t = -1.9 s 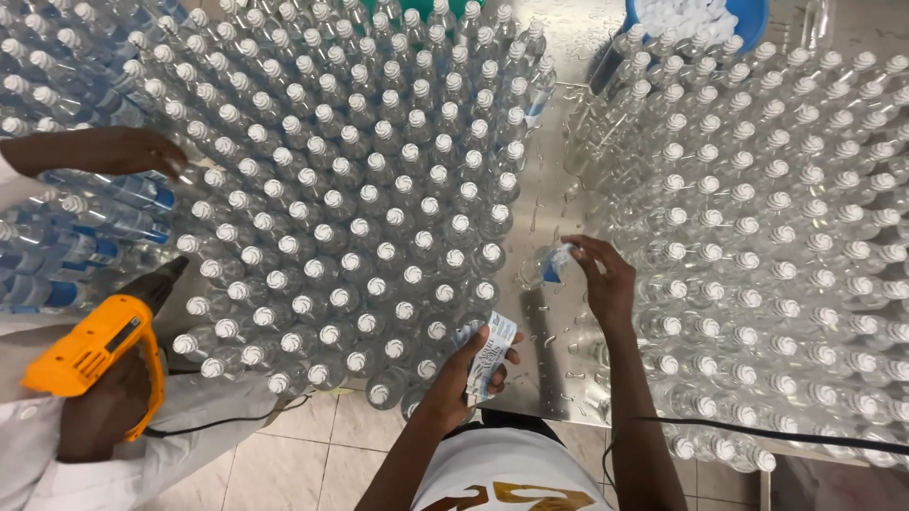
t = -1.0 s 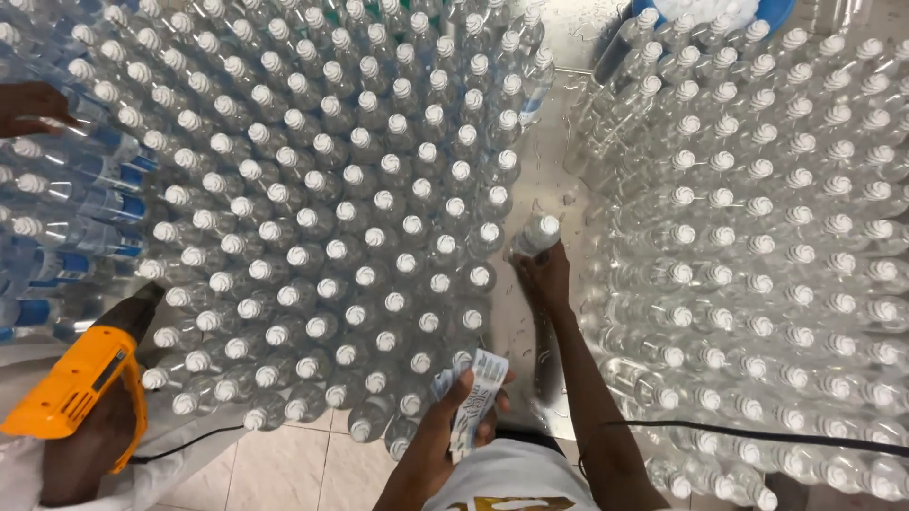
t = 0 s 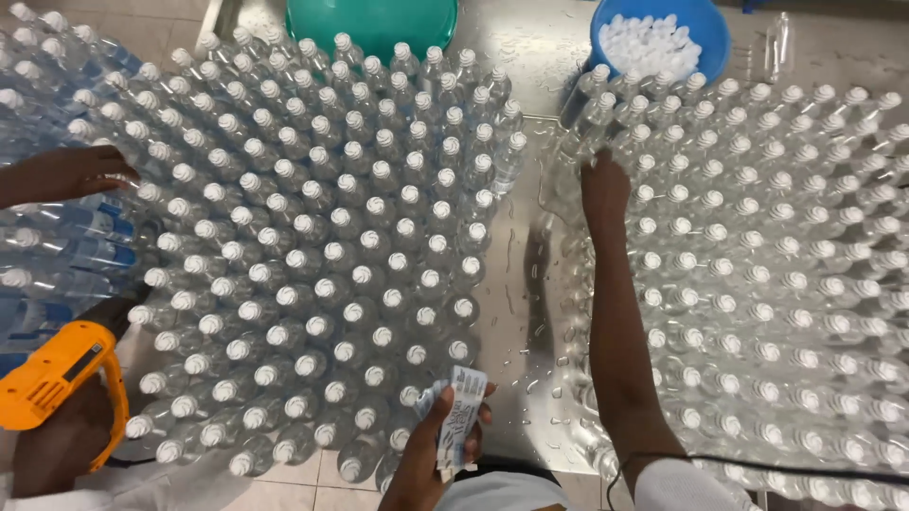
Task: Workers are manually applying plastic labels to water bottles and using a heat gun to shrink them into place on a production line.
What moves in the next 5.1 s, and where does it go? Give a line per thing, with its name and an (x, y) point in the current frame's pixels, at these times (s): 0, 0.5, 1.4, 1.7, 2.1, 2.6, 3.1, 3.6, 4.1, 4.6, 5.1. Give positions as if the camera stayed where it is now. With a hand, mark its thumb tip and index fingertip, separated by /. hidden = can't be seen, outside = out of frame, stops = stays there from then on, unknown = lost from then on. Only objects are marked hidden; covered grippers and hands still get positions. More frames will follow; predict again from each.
stack of plastic labels: (457, 417) (473, 441) (461, 437) (456, 435) (457, 423) (461, 390) (454, 375) (459, 418) (475, 457) (478, 473) (472, 444)
clear water bottle with white cap: (588, 173) (519, 326) (521, 331) (516, 327) (515, 318) (512, 239) (507, 205) stops
clear water bottle with white cap: hidden hidden hidden hidden hidden hidden (600, 104) (574, 217) (523, 373) stops
blue and white label sleeve: hidden hidden (524, 330) (517, 321) (510, 322) (507, 247) (505, 214) stops
blue and white label sleeve: hidden hidden hidden hidden hidden hidden hidden hidden hidden (498, 455) (535, 359)
left hand: (448, 390)/(493, 388) (465, 412)/(510, 415) (455, 417)/(494, 418) (449, 413)/(487, 412) (450, 400)/(487, 404) (452, 370)/(491, 373) (442, 356)/(482, 354) (449, 399)/(492, 395) (469, 436)/(507, 439) (475, 444)/(513, 451) (467, 427)/(505, 428)
right hand: (588, 164)/(597, 155) (520, 328)/(541, 299) (544, 319)/(536, 307) (521, 344)/(543, 301) (504, 337)/(522, 310) (498, 261)/(513, 242) (588, 94)/(629, 74) (574, 210)/(588, 202) (528, 379)/(550, 346) (518, 428)/(521, 406) (555, 344)/(550, 331)

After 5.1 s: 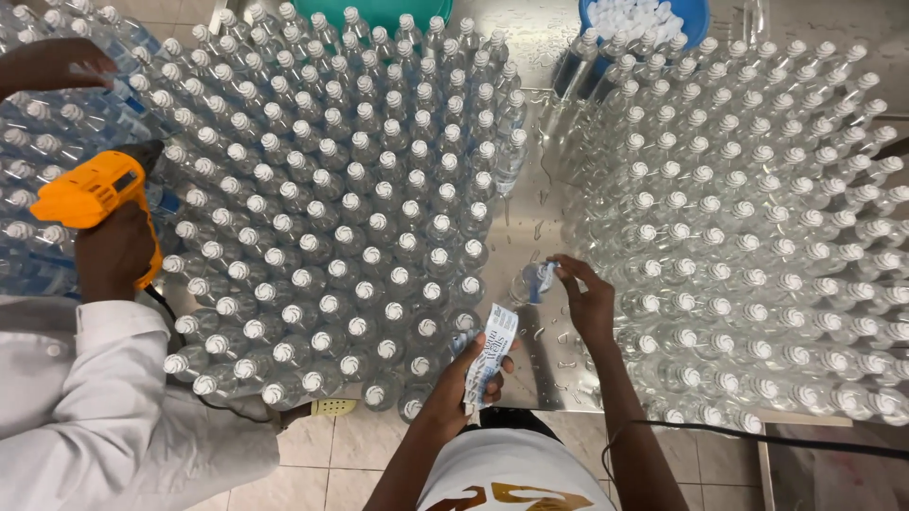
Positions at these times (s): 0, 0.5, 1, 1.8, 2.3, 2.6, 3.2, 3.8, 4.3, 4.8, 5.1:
stack of plastic labels: (487, 356) (485, 348) (475, 340) (463, 339) (481, 341) (489, 377) (487, 406) (482, 365) (486, 362) (466, 370) (460, 377)
clear water bottle with white cap: (531, 282) (531, 277) (523, 252) (504, 188) stops
clear water bottle with white cap: hidden hidden hidden (575, 65) (540, 217) (530, 283) (529, 286) (529, 286) (530, 285) (517, 236) (505, 218)
blue and white label sleeve: (541, 280) (531, 278) (517, 260) (500, 201) (500, 201) (500, 201) (500, 201) (500, 201) (500, 201) (500, 201) hidden
blue and white label sleeve: hidden hidden hidden hidden hidden hidden (507, 381) (537, 281) (530, 284) (514, 243) (502, 229)
left hand: (482, 337)/(517, 344) (477, 327)/(512, 335) (467, 321)/(502, 329) (448, 332)/(485, 330) (470, 325)/(508, 328) (484, 358)/(522, 364) (483, 381)/(513, 375) (472, 350)/(511, 353) (474, 344)/(514, 350) (456, 354)/(496, 359) (452, 362)/(490, 365)
right hand: (559, 271)/(554, 261) (526, 298)/(551, 256) (505, 274)/(517, 258) (573, 45)/(596, 32) (546, 199)/(559, 187) (529, 288)/(549, 264) (521, 369)/(524, 345) (557, 275)/(552, 257) (524, 301)/(550, 261) (501, 257)/(519, 236) (500, 250)/(529, 219)

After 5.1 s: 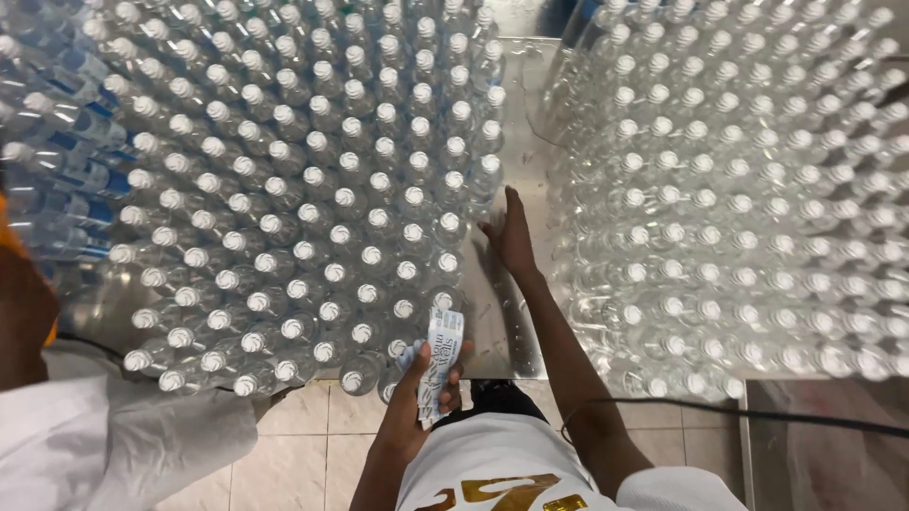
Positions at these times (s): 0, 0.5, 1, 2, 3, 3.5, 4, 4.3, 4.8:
stack of plastic labels: (438, 363) (485, 401) (490, 430) (502, 466) (437, 473) (428, 471) (413, 466) (405, 475) (435, 457)
clear water bottle with white cap: hidden (596, 318) (521, 353) (530, 375) (516, 356) (507, 342) (502, 300) (485, 239) (479, 237)
blue and white label sleeve: hidden hidden hidden (552, 415) (520, 355) (502, 347) (493, 307) (480, 251) (477, 249)
left hand: (428, 348)/(469, 348) (479, 386)/(522, 395) (484, 419)/(527, 423) (489, 453)/(528, 445) (421, 464)/(468, 452) (413, 460)/(462, 453) (399, 455)/(447, 444) (389, 467)/(435, 453) (419, 450)/(466, 436)
right hand: (480, 222)/(510, 186) (607, 312)/(625, 317) (527, 358)/(537, 330) (564, 385)/(559, 365) (514, 360)/(556, 315) (504, 352)/(533, 309) (486, 318)/(507, 291) (472, 262)/(486, 232) (613, 264)/(647, 243)

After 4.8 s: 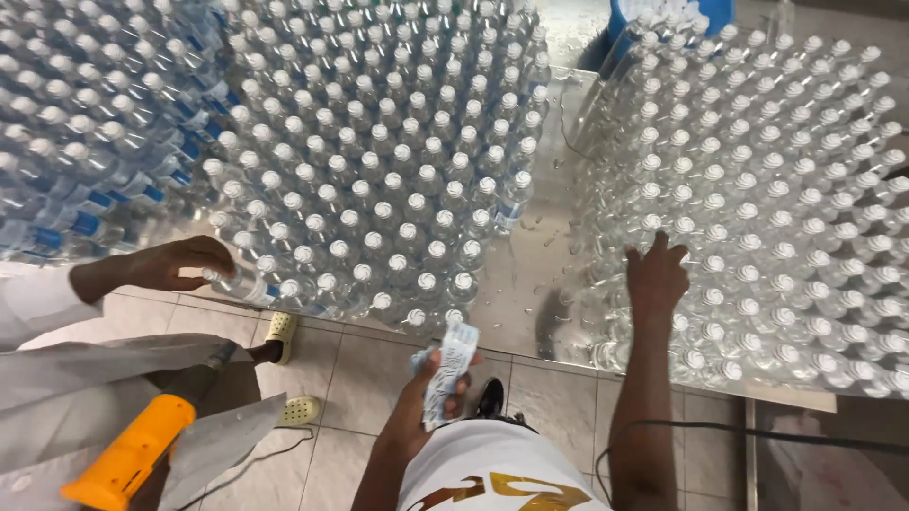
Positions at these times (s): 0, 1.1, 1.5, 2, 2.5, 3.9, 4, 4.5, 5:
stack of plastic labels: (449, 372) (500, 378) (506, 377) (480, 376) (479, 379) (405, 389) (400, 388) (421, 388) (422, 406)
clear water bottle with white cap: (625, 267) (539, 308) (539, 308) (539, 308) (540, 309) (531, 289) (527, 273) (503, 226) (503, 226)
blue and white label sleeve: hidden (522, 354) (544, 348) (546, 300) (544, 306) (525, 293) (521, 279) (500, 237) (500, 237)
left hand: (437, 358)/(479, 362) (504, 357)/(536, 374) (509, 348)/(528, 368) (477, 351)/(512, 358) (476, 353)/(511, 362) (397, 365)/(435, 367) (392, 365)/(431, 368) (416, 364)/(453, 373) (421, 380)/(459, 390)
right hand: (629, 246)/(662, 233) (522, 352)/(518, 321) (561, 338)/(565, 317) (567, 318)/(558, 300) (542, 325)/(568, 284) (516, 310)/(535, 306) (508, 295)/(526, 296) (553, 297)/(563, 277) (623, 221)/(642, 220)

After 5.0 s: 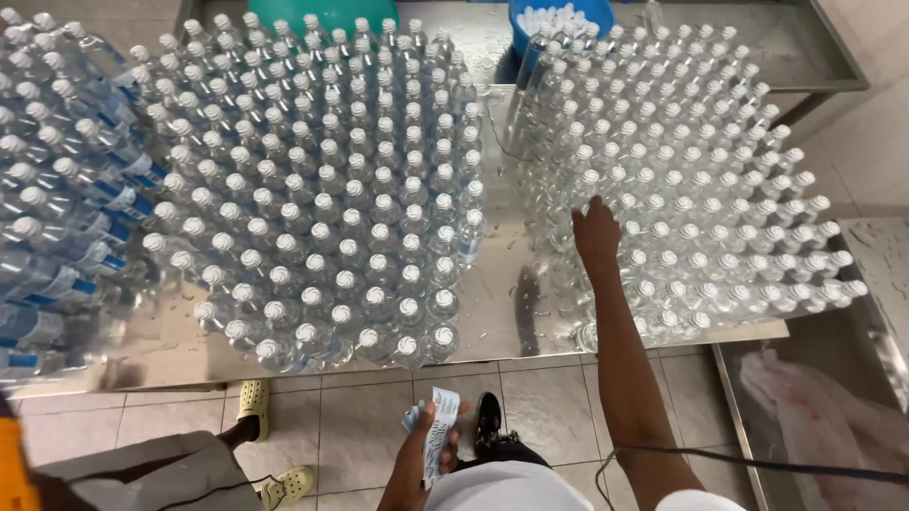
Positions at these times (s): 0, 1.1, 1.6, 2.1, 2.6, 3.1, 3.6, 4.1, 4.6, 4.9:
stack of plastic labels: (436, 431) (514, 398) (518, 387) (492, 392) (463, 396) (435, 413) (464, 389) (501, 382) (527, 386) (525, 382)
clear water bottle with white cap: (575, 227) (515, 302) (515, 302) (515, 302) (513, 298) (484, 277) (472, 260) stops
clear water bottle with white cap: hidden hidden hidden hidden hidden hidden (597, 335) (541, 314) (532, 306) (532, 306)
blue and white label sleeve: hidden (523, 377) (529, 362) (521, 295) (511, 299) (482, 285) hidden hidden hidden hidden
blue and white label sleeve: hidden hidden hidden hidden hidden hidden hidden hidden (534, 368) (539, 333)
left hand: (429, 406)/(468, 406) (516, 365)/(541, 375) (512, 360)/(537, 364) (484, 369)/(515, 366) (453, 374)/(485, 369) (422, 390)/(456, 380) (454, 366)/(489, 366) (497, 353)/(532, 363) (530, 360)/(544, 372) (517, 354)/(551, 356)
right hand: (575, 209)/(590, 205) (526, 367)/(520, 331) (544, 347)/(538, 332) (540, 292)/(534, 280) (508, 316)/(530, 273) (478, 300)/(485, 277) (612, 321)/(636, 306) (545, 302)/(553, 299) (537, 369)/(528, 341) (562, 325)/(555, 314)

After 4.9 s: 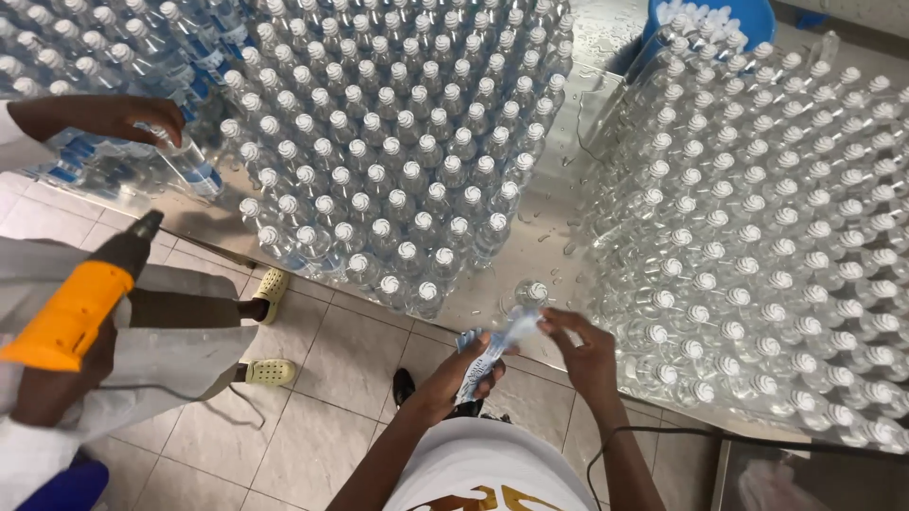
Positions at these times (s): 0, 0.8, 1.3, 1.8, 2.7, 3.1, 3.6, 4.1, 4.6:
stack of plastic labels: (480, 365) (473, 389) (445, 381) (395, 363) (460, 345) (491, 336) (493, 339) hidden hidden
clear water bottle with white cap: (525, 298) (532, 300) (522, 299) (471, 271) (486, 206) stops
clear water bottle with white cap: hidden hidden hidden hidden (570, 241) (543, 264) stops
blue and white label sleeve: (517, 326) (529, 296) (518, 303) (487, 282) hidden hidden hidden hidden hidden
blue and white label sleeve: hidden hidden hidden hidden hidden hidden (511, 326) (569, 270) (547, 273)
left hand: (482, 334)/(519, 353) (472, 356)/(508, 365) (443, 350)/(478, 360) (391, 332)/(433, 343) (460, 314)/(501, 335) (498, 306)/(532, 332) (501, 311)/(528, 334) (250, 245)/(266, 213) (53, 294)/(85, 286)
right hand: (543, 328)/(542, 315) (526, 315)/(551, 272) (513, 316)/(533, 288) (476, 296)/(498, 270) (577, 226)/(596, 229) (533, 299)/(535, 274) (524, 321)/(528, 301) (590, 277)/(599, 258) (572, 278)/(565, 260)

